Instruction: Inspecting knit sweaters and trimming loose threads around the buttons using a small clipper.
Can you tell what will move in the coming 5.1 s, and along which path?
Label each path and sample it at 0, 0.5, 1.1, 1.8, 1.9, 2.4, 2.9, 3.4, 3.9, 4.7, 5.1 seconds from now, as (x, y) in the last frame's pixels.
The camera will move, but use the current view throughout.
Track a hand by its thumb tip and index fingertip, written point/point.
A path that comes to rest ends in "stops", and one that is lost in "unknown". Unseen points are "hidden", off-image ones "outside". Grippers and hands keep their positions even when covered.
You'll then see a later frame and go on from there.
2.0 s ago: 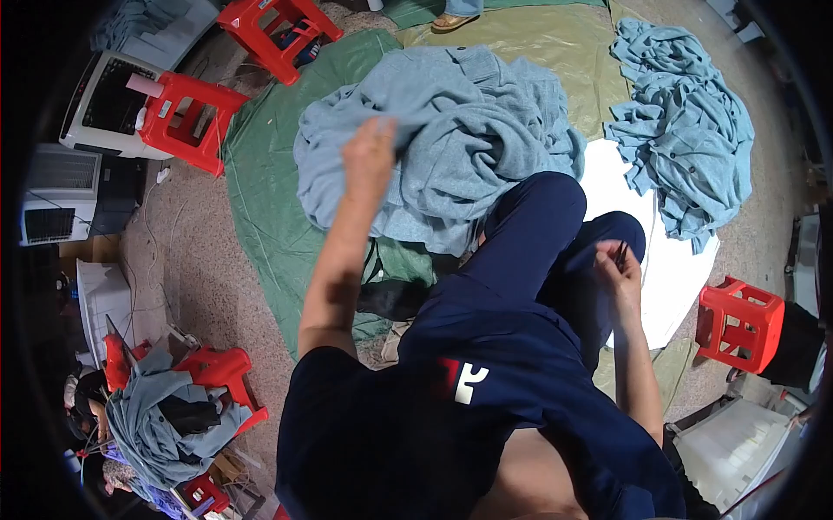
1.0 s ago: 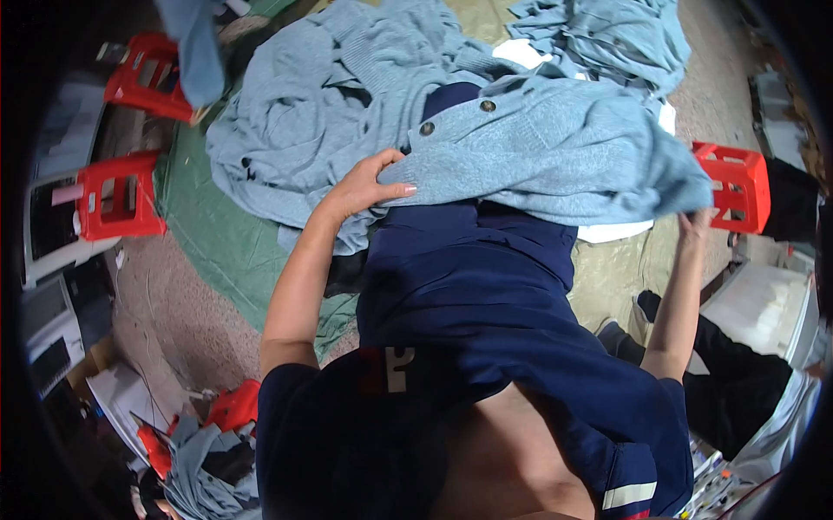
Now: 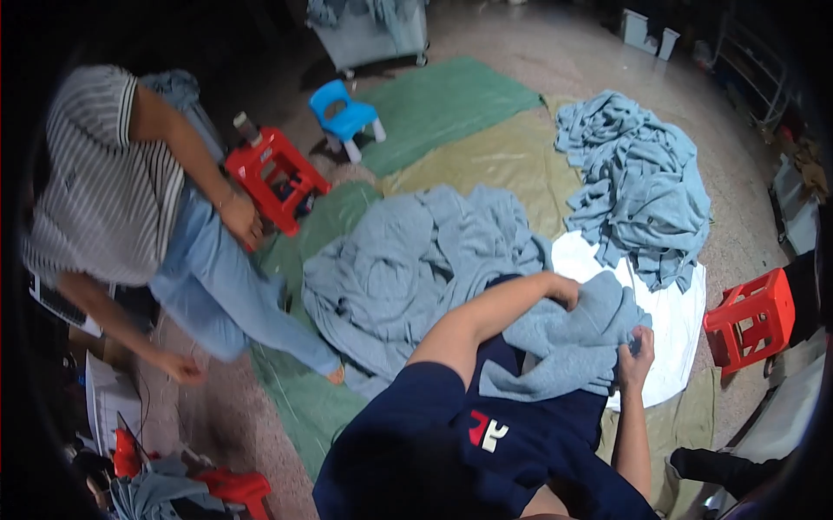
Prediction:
light blue knit cardigan: (573, 338) (585, 261) (546, 337) (555, 341) (555, 351) (538, 345) (563, 348) (560, 330) stops
small black thread clipper: hidden (736, 276) hidden hidden hidden hidden hidden hidden (576, 368) stops
left hand: (564, 313)/(575, 303) (418, 280)/(440, 171) (543, 168)/(548, 143) (492, 361)/(508, 327) (480, 356)/(496, 325) (441, 310)/(433, 296) (532, 284)/(529, 275) (535, 329)/(536, 336) (512, 295)/(513, 302) (551, 347)/(546, 351) (555, 346)/(549, 352)
right hand: (625, 348)/(632, 335) (699, 288)/(701, 267) (586, 357)/(590, 350) (611, 385)/(618, 365) (619, 373)/(622, 358) (613, 363)/(614, 348) (650, 307)/(654, 304) (572, 348)/(580, 335) (571, 373)/(576, 360) (573, 366)/(580, 356) (573, 366)/(579, 357)

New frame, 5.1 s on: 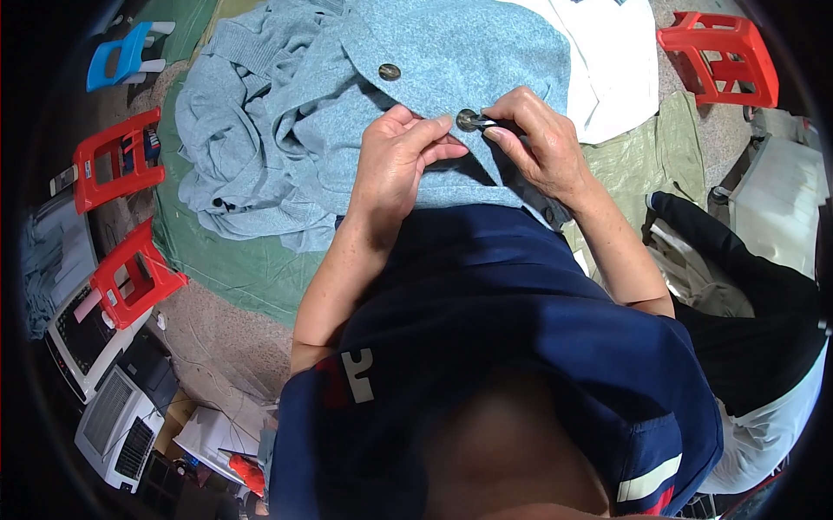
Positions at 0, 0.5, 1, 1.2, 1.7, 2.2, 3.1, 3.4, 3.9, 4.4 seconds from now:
light blue knit cardigan: (436, 88) (437, 89) (446, 94) (448, 91) (458, 95) (453, 107) (407, 94) (404, 107) (403, 94) (393, 101)
small black thread clipper: (495, 123) (506, 115) (531, 120) (532, 119) (526, 169) (524, 170) (428, 60) (404, 45) outside (598, 19)
left hand: (444, 114)/(442, 125) (442, 113)/(443, 121) (448, 92)/(454, 108) (467, 121)/(470, 132) (423, 91)/(430, 99) (469, 164)/(459, 169) (457, 141)/(457, 132) (306, 123)/(292, 114) (275, 99)/(280, 92) (240, 83)/(249, 86)
right hand: (488, 131)/(493, 116) (498, 127)/(501, 110) (508, 128)/(516, 124) (507, 128)/(514, 124) (523, 175)/(516, 155) (516, 180)/(512, 155) (418, 76)/(432, 38) (400, 58)/(413, 34) outside (576, 17)/(576, 12)

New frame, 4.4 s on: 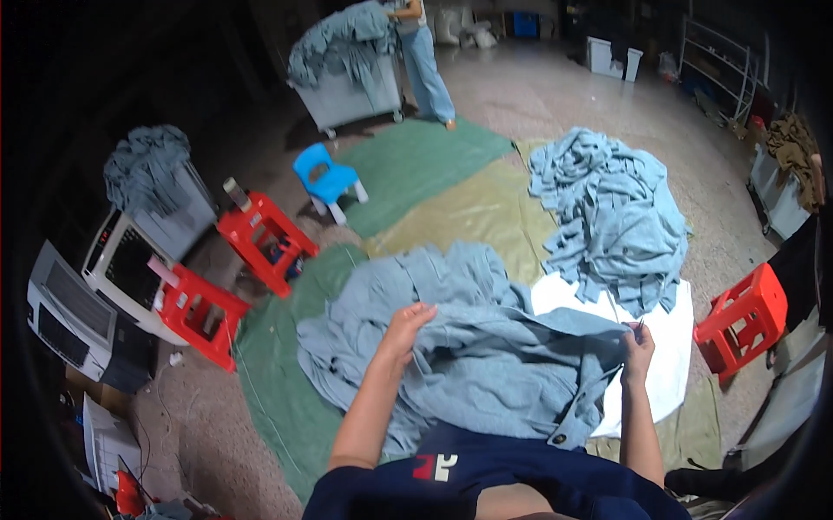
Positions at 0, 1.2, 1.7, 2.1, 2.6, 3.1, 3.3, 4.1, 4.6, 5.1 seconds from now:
light blue knit cardigan: (508, 370) (513, 378) (513, 373) (488, 357) (530, 362) (521, 361) (529, 358) (519, 367) (529, 358) (529, 356)
small black thread clipper: (636, 333) (608, 306) (623, 301) (655, 303) (542, 390) (544, 372) (544, 367) (563, 404) (521, 437) (532, 421)
left hand: (435, 308)/(438, 313) (430, 370)/(429, 364) (429, 363)/(434, 360) (384, 340)/(374, 304) (519, 358)/(517, 352) (514, 381)/(511, 369) (511, 380)/(511, 370) (467, 381)/(464, 370) (515, 373)/(514, 368) (514, 381)/(516, 376)
right hand: (624, 334)/(625, 329) (585, 312)/(583, 304) (601, 307)/(599, 299) (628, 310)/(623, 295) (535, 370)/(529, 359) (528, 378)/(528, 363) (527, 373)/(530, 363) (554, 384)/(546, 370) (517, 412)/(510, 402) (528, 399)/(525, 385)

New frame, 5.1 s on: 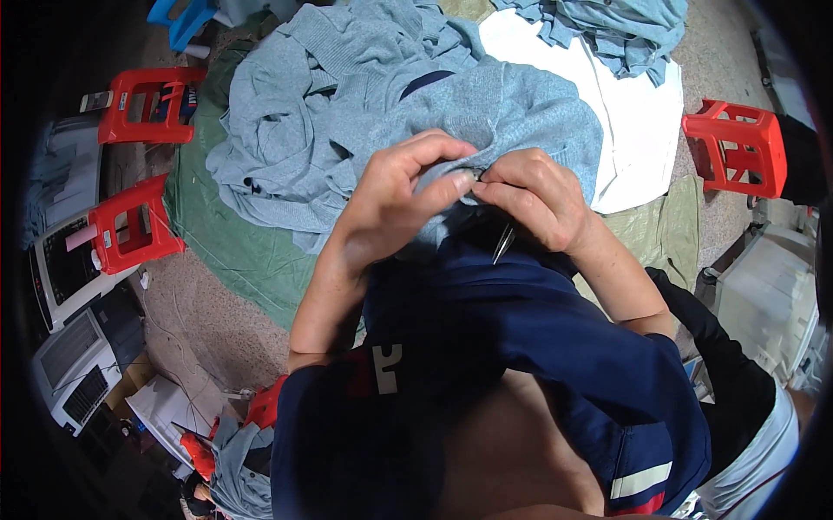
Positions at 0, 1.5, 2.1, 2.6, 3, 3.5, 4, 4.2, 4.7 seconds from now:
light blue knit cardigan: (488, 130) (475, 153) (495, 157) (523, 133) (496, 128) (498, 127) (480, 155) (484, 157) (524, 141)
small black thread clipper: (505, 240) (532, 149) (585, 126) (528, 219) (513, 182) (525, 170) (572, 141) (585, 143) (535, 217)
left hand: (468, 174)/(470, 162) (387, 161)/(391, 145) (385, 154)/(379, 152) (484, 175)/(486, 138) (476, 190)/(471, 173) (474, 179)/(473, 175) (379, 162)/(374, 155) (384, 172)/(385, 150) (491, 182)/(480, 143)
right hand: (495, 199)/(488, 182) (536, 159)/(540, 140) (580, 131)/(573, 112) (504, 185)/(511, 172) (482, 182)/(483, 157) (499, 172)/(505, 157) (568, 147)/(564, 129) (579, 149)/(573, 121) (497, 180)/(514, 174)

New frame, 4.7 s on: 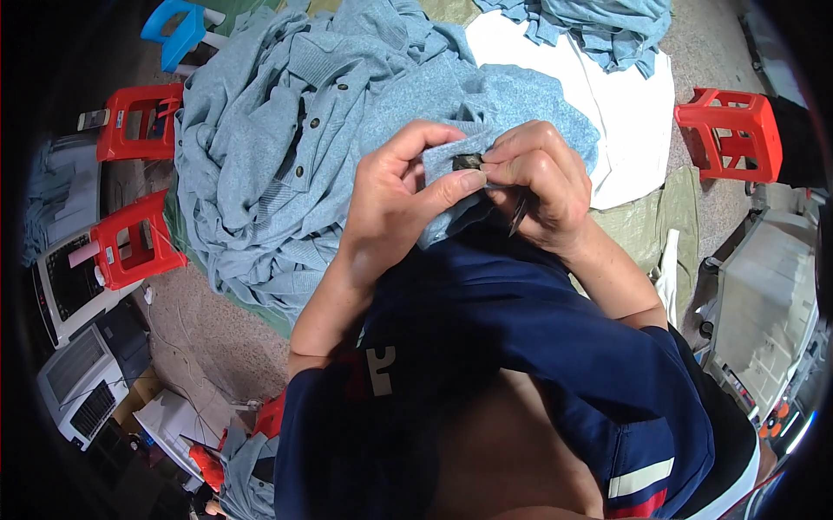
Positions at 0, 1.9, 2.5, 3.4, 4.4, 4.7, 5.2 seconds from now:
light blue knit cardigan: (482, 130) hidden outside hidden hidden hidden hidden
light blue knit cardigan: (319, 114) (340, 118) (387, 155) (503, 202) (439, 194) (446, 181) (440, 179)
small black thread clipper: (519, 212) hidden (459, 94) hidden hidden (535, 95) (537, 96)
left hand: (475, 180)/(462, 143) (325, 137)/(316, 137) (451, 152)/(433, 149) (233, 224)/(249, 173) (412, 122)/(416, 118) (376, 134)/(374, 127) (348, 149)/(351, 142)

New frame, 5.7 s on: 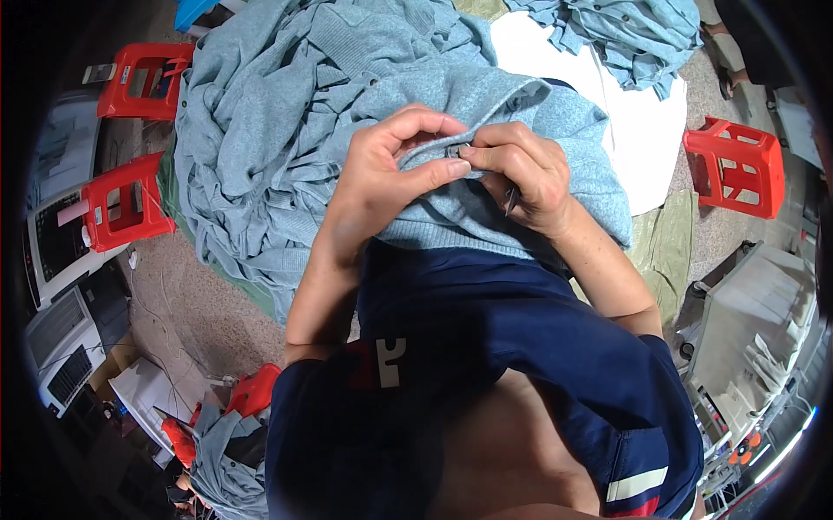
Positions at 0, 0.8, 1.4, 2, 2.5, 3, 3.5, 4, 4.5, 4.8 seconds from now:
small black thread clipper: (510, 199) (505, 148) (510, 168) (510, 180) (541, 165) (585, 162) (549, 262) (527, 215) (522, 166) (519, 161)
left hand: (459, 153)/(460, 130) (459, 162)/(448, 138) (466, 165)/(455, 152) (468, 173)/(456, 160) (407, 165)/(407, 152) (357, 164)/(361, 162) (512, 152)/(509, 147) (488, 186)/(479, 160) (469, 175)/(459, 163) (456, 163)/(459, 160)
right hand: (482, 162)/(475, 151) (476, 152)/(480, 137) (492, 161)/(490, 141) (488, 165)/(491, 153) (517, 153)/(517, 137) (562, 178)/(552, 147) (530, 194)/(540, 199) (496, 183)/(502, 176) (490, 168)/(493, 154) (487, 167)/(491, 152)

